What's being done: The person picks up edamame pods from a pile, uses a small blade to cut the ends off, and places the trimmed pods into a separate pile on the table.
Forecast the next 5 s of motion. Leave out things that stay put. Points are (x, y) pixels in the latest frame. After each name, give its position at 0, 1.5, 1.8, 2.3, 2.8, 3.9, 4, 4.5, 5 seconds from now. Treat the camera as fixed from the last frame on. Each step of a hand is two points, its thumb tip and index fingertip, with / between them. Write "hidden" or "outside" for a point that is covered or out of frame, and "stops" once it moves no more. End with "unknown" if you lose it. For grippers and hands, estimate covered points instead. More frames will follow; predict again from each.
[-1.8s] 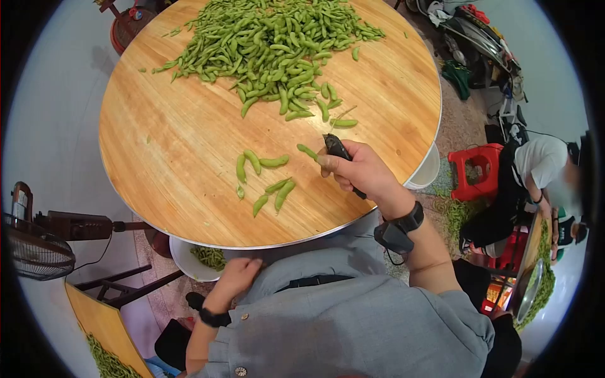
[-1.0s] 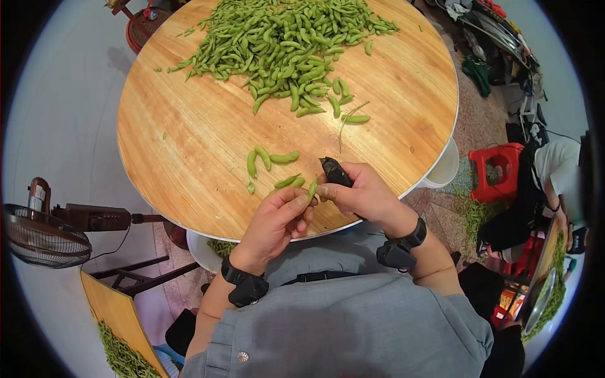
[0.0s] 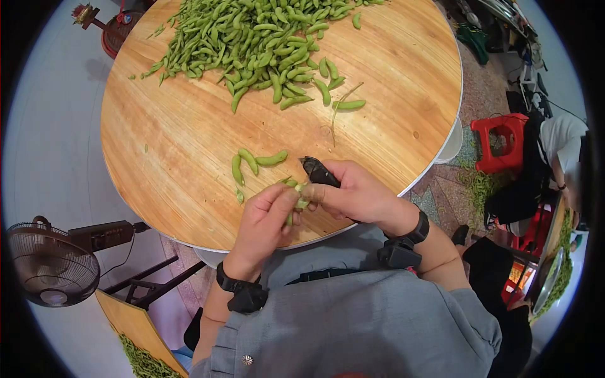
small black taped blade: (320, 173) (305, 178) (307, 168) (308, 146) (293, 177) (292, 186) (291, 184) (262, 169) (319, 101)
green edamame pod: (301, 194) (286, 202) (291, 196) (287, 165) (271, 188) (272, 195) (270, 198) hidden hidden
green edamame pod: (349, 105) (349, 105) (349, 105) (349, 105) (349, 105) (349, 105) (349, 105) (349, 105) (316, 132)
small bunch of edamame husks: (258, 167) (258, 167) (258, 167) (258, 167) (258, 167) (258, 167) (258, 167) (246, 183) (195, 204)
handful of shelled green beans: hidden (277, 211) hidden hidden hidden hidden hidden (209, 214) (206, 227)
left hand: (295, 193)/(301, 203) (298, 205)/(297, 208) (277, 194)/(294, 201) (238, 182)/(257, 177) (260, 188)/(271, 175) (260, 185)/(274, 200) (260, 184)/(273, 198) (200, 204)/(206, 199) (196, 217)/(197, 206)
right hand: (306, 192)/(303, 192) (290, 199)/(296, 206) (294, 184)/(297, 191) (290, 163)/(295, 165) (280, 194)/(284, 183) (274, 203)/(285, 196) (271, 206)/(275, 195) (268, 186)/(273, 162) (309, 116)/(324, 107)

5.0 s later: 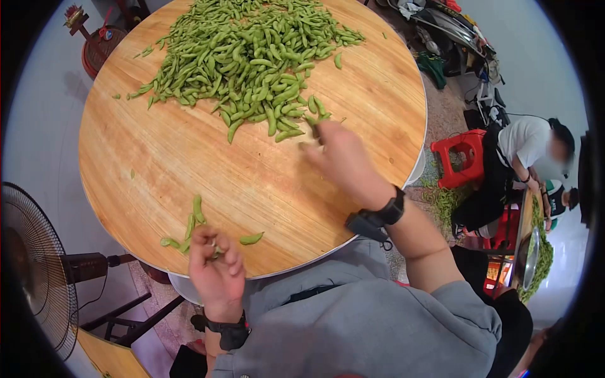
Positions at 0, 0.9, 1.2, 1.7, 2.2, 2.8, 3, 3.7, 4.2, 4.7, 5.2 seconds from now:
small black taped blade: (317, 132) (252, 173) (304, 204) (313, 208) (313, 213) (310, 195) (312, 196) (304, 173) (299, 191) (285, 178) (239, 133)
green edamame pod: (311, 159) (256, 211) (273, 205) (285, 207) (289, 215) (292, 210) (290, 209) (285, 200) (291, 219) (273, 200) (211, 215)
handful of shelled green beans: (217, 251) (268, 230) hidden hidden hidden hidden hidden (280, 226) (286, 233) (268, 230) (240, 240)
left hand: (205, 242)/(207, 230) (258, 222)/(279, 229) (272, 214)/(284, 222) (293, 218)/(296, 230) (290, 222)/(294, 232) (295, 212)/(302, 227) (291, 204)/(302, 221) (274, 189)/(293, 208) (280, 197)/(298, 216) (269, 209)/(278, 208) (235, 216)/(247, 214)
right hand: (309, 146)/(320, 138) (244, 190)/(245, 192) (308, 215)/(284, 198) (319, 220)/(295, 204) (318, 221)/(288, 210) (301, 205)/(302, 213) (303, 205)/(303, 211) (295, 188)/(295, 190) (293, 209)/(289, 205) (276, 191)/(273, 192) (235, 144)/(237, 129)

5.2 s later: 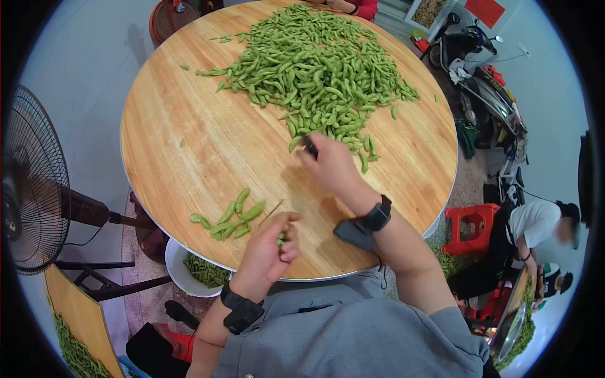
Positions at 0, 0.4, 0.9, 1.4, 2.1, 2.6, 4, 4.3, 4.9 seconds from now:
small black taped blade: (309, 146) (327, 139) (323, 129) (338, 156) (363, 203) (357, 224) (360, 214) (355, 213) (365, 205)
green edamame pod: hidden hidden hidden (327, 155) (343, 228) (335, 219) (336, 238) (335, 242) (339, 216)
handful of shelled green beans: (281, 239) (288, 235) (313, 240) (303, 238) hidden hidden (332, 248) (333, 248) hidden
left hand: (284, 216)/(295, 218) (287, 210)/(297, 218) (317, 217)/(323, 223) (308, 215)/(314, 220) (340, 224)/(345, 231) (334, 222)/(336, 224) (339, 223)/(346, 240) (342, 221)/(346, 239) (337, 225)/(340, 229)
right hand: (303, 155)/(308, 142) (326, 145)/(334, 142) (332, 140)/(334, 140) (329, 167)/(334, 169) (352, 221)/(345, 212) (358, 234)/(344, 216) (353, 222)/(352, 229) (349, 225)/(353, 230) (356, 210)/(355, 212)

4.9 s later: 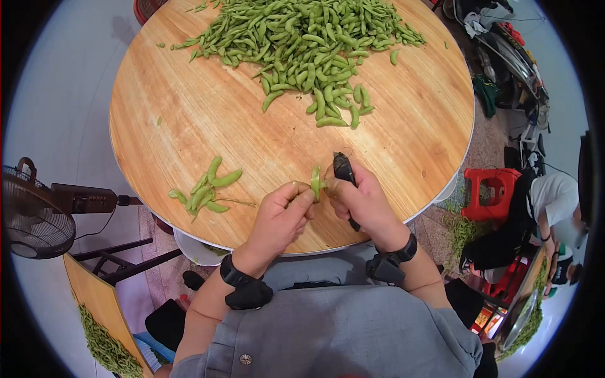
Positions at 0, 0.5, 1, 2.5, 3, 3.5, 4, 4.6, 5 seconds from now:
small black taped blade: (344, 171) (331, 179) (330, 177) (258, 133) (295, 132) (320, 186) (323, 198) (320, 198) (332, 183)
green edamame pod: (317, 183) (317, 196) (306, 192) (246, 186) stops
green edamame pod: (270, 99) (270, 99) (270, 99) (270, 99) (279, 139) (277, 176) (299, 186) (303, 194) (309, 192)
handful of shelled green beans: hidden hidden hidden (250, 214) (260, 212) hidden hidden hidden (291, 231)
left hand: (310, 196)/(315, 199) (316, 209)/(319, 213) (296, 185)/(307, 201) (245, 190)/(257, 195) (259, 185)/(273, 185) (277, 185)/(287, 191) (298, 199)/(306, 204) (293, 200)/(302, 212) (297, 196)/(311, 214)
right hand: (331, 177)/(331, 179) (322, 185)/(323, 192) (318, 189)/(318, 189) (248, 143)/(264, 138) (285, 147)/(294, 139) (316, 198)/(305, 179) (322, 210)/(306, 184) (322, 206)/(299, 192) (322, 194)/(316, 198)

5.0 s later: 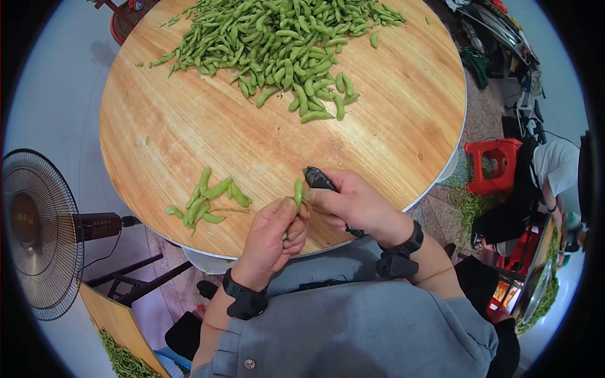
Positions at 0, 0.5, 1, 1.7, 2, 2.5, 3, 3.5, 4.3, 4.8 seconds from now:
small black taped blade: (320, 181) (318, 183) (313, 189) (301, 191) (306, 176) (299, 171) (289, 179) (261, 157) (313, 162) (323, 189)
green edamame pod: (299, 193) (305, 199) (302, 214) (286, 195) (290, 189) (295, 186) (273, 191) (239, 164) (244, 174) (244, 174)
green edamame pod: (317, 116) (317, 116) (317, 116) (317, 116) (317, 116) (317, 116) (317, 116) (317, 116) (300, 191) (300, 183)
handful of shelled green beans: (285, 235) (289, 237) (293, 239) hidden hidden hidden hidden (252, 231) (284, 231) (283, 232)
left hand: (286, 199)/(303, 215) (303, 212)/(310, 223) (290, 205)/(309, 229) (283, 190)/(292, 197) (286, 194)/(293, 195) (282, 200)/(287, 210) (268, 198)/(276, 210) (247, 214)/(259, 222) (286, 203)/(302, 211) (293, 200)/(301, 207)
right hand: (310, 194)/(305, 199) (314, 200)/(312, 204) (313, 206)/(313, 210) (293, 207)/(302, 200) (295, 191)/(298, 193) (281, 187)/(293, 193) (272, 190)/(276, 197) (245, 181)/(254, 161) (302, 172)/(296, 178) (323, 200)/(305, 178)

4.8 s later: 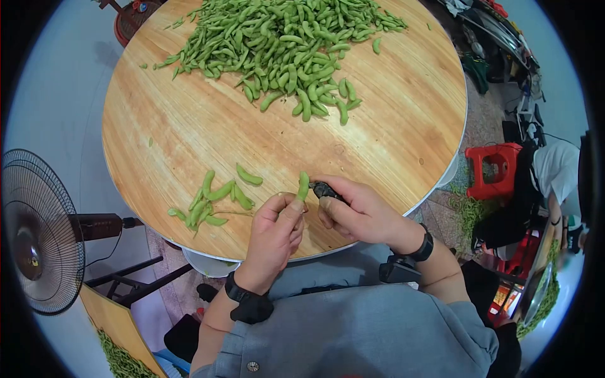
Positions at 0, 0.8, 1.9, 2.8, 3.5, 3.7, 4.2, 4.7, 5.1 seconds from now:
small black taped blade: (326, 192) (327, 192) (316, 187) (316, 177) (316, 185) (321, 179) (319, 177) (295, 172) (379, 115)
green edamame pod: (302, 186) (304, 195) (298, 199) (301, 188) (296, 193) (296, 197) (298, 194) (244, 206) (244, 206)
handful of shelled green beans: (287, 234) (286, 237) hidden hidden hidden hidden hidden (278, 287) hidden
left hand: (296, 203)/(304, 209) (290, 206)/(301, 222) (299, 199)/(305, 212) (294, 202)/(303, 190) (290, 197)/(296, 211) (296, 200)/(299, 211) (287, 206)/(294, 208) (283, 285)/(289, 287) (279, 245)/(285, 241)
right hand: (326, 202)/(308, 181) (331, 203)/(305, 190) (306, 199)/(309, 207) (298, 185)/(307, 186) (299, 196)/(305, 187) (300, 190)/(305, 192) (298, 185)/(302, 185) (280, 189)/(278, 181) (368, 121)/(372, 125)

